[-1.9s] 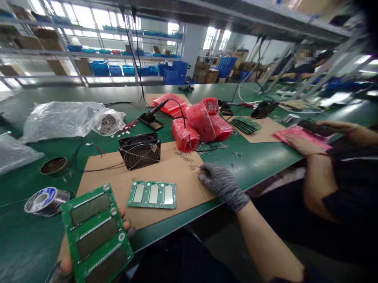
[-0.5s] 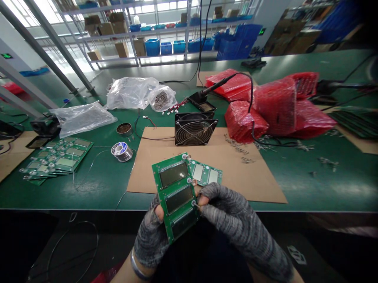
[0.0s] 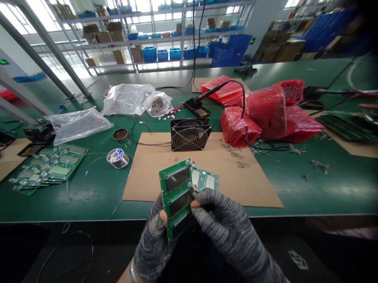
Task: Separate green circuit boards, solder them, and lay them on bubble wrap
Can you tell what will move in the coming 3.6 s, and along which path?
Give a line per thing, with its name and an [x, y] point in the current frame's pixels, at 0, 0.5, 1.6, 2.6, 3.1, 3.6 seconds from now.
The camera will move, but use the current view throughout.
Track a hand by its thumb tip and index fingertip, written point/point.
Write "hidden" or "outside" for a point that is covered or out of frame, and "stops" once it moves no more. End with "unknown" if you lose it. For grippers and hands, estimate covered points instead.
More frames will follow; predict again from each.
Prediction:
green circuit board with three displays: [179, 201] [182, 204] [161, 190] [148, 176] stops
green circuit board with three displays: [202, 181] [202, 181] [196, 179] [215, 178] [204, 187] [192, 197]
left hand: [156, 206]/[171, 196] [163, 209]/[173, 206] [151, 201]/[153, 175] [159, 187]/[154, 161] unknown
right hand: [195, 207]/[193, 207] [202, 206]/[199, 208] [213, 192]/[212, 180] [230, 191]/[232, 169] [261, 185]/[263, 163] [254, 167]/[250, 165]

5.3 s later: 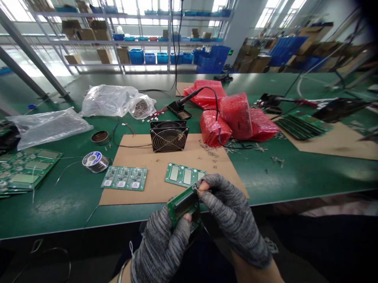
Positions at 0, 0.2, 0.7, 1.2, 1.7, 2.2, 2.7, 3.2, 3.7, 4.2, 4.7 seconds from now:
green circuit board with three displays: [187, 209] [187, 209] [187, 210] [188, 211] [184, 216] [171, 207] [171, 207] [175, 209] [176, 212] [176, 208] [180, 205]
left hand: [181, 229]/[188, 215] [181, 228]/[190, 213] [177, 235]/[189, 221] [185, 218]/[190, 203] [171, 232]/[186, 215] [164, 206]/[166, 193] [174, 205]/[174, 187] [175, 211]/[172, 193] [175, 214]/[173, 195] [175, 215]/[171, 194] [180, 214]/[175, 195]
right hand: [199, 190]/[200, 190] [200, 189]/[200, 189] [201, 191]/[201, 192] [199, 189]/[200, 189] [214, 169]/[213, 164] [199, 156]/[198, 156] [186, 196]/[186, 196] [186, 197]/[186, 196] [190, 199]/[190, 199] [189, 196]/[188, 196] [193, 194]/[192, 192]

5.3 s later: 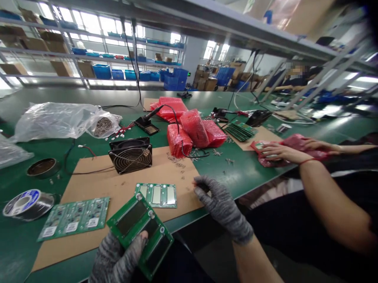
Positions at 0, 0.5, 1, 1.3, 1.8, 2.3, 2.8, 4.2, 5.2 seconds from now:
right hand: [194, 190]/[192, 184] [192, 189]/[189, 186] [172, 219]/[172, 213] [167, 228]/[168, 224] [167, 230]/[167, 229] [167, 233]/[165, 234] [169, 234]/[168, 236] [172, 233]/[173, 232] [179, 237]/[175, 237]

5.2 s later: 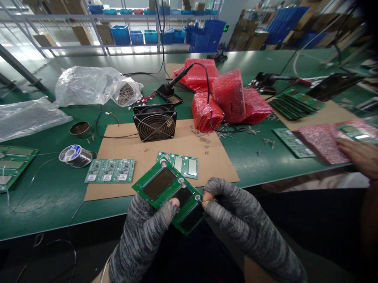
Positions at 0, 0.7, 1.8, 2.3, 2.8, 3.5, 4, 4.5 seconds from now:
green circuit board with three displays: [174, 197] [174, 199] [157, 171] [157, 169] [160, 168] stops
green circuit board with three displays: [178, 164] [178, 164] [194, 164] [219, 162] [217, 165] [150, 184] [165, 190] [183, 197]
left hand: [178, 200]/[172, 181] [177, 204]/[172, 181] [148, 180]/[158, 161] [161, 182]/[159, 160] [170, 179]/[165, 160] [140, 173]/[140, 168] unknown
right hand: [207, 203]/[203, 202] [205, 200]/[202, 202] [199, 173]/[203, 158] [226, 177]/[234, 162] [224, 180]/[233, 164] [217, 154]/[213, 150] [248, 145]/[244, 143] [216, 180]/[217, 179]

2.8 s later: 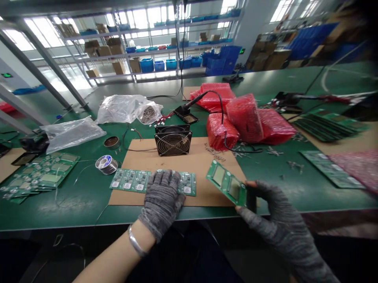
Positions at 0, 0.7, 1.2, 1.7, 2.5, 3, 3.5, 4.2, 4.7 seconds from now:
green circuit board with three displays: [231, 186] [166, 196] [180, 204] [197, 214] [197, 215] [198, 215] [204, 210] [198, 214] [185, 207]
left hand: [184, 194]/[180, 176] [158, 184]/[157, 180] unknown
right hand: [240, 203]/[250, 186] [233, 174]/[229, 169] [265, 168]/[261, 165] [229, 199]/[230, 199] [221, 197]/[221, 199] [221, 195]/[221, 197] [223, 193]/[223, 193] [225, 193]/[226, 185] [224, 165]/[219, 161]

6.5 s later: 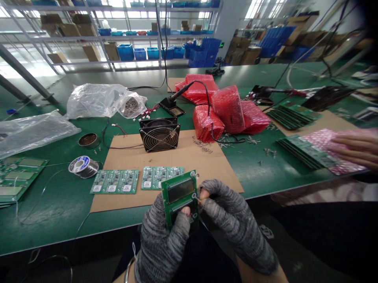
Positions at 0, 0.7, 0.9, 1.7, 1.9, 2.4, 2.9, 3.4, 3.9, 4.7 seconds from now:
green circuit board with three displays: [181, 204] [185, 203] [183, 202] [175, 198] [175, 199] [171, 196] [169, 198] [169, 197] [170, 199] [172, 201]
left hand: [182, 205]/[181, 190] [184, 210]/[179, 197] [184, 207]/[177, 193] [176, 197]/[171, 179] [175, 195]/[169, 180] [172, 194]/[165, 178] [173, 195]/[168, 180] [171, 195]/[168, 180] [175, 199]/[172, 183] [176, 199]/[174, 184]
right hand: [200, 199]/[199, 198] [198, 192]/[196, 191] [196, 195]/[196, 194] [218, 153]/[213, 152] [221, 154]/[218, 153] [195, 205]/[198, 203] [190, 209]/[194, 206] [190, 212]/[191, 208] stops

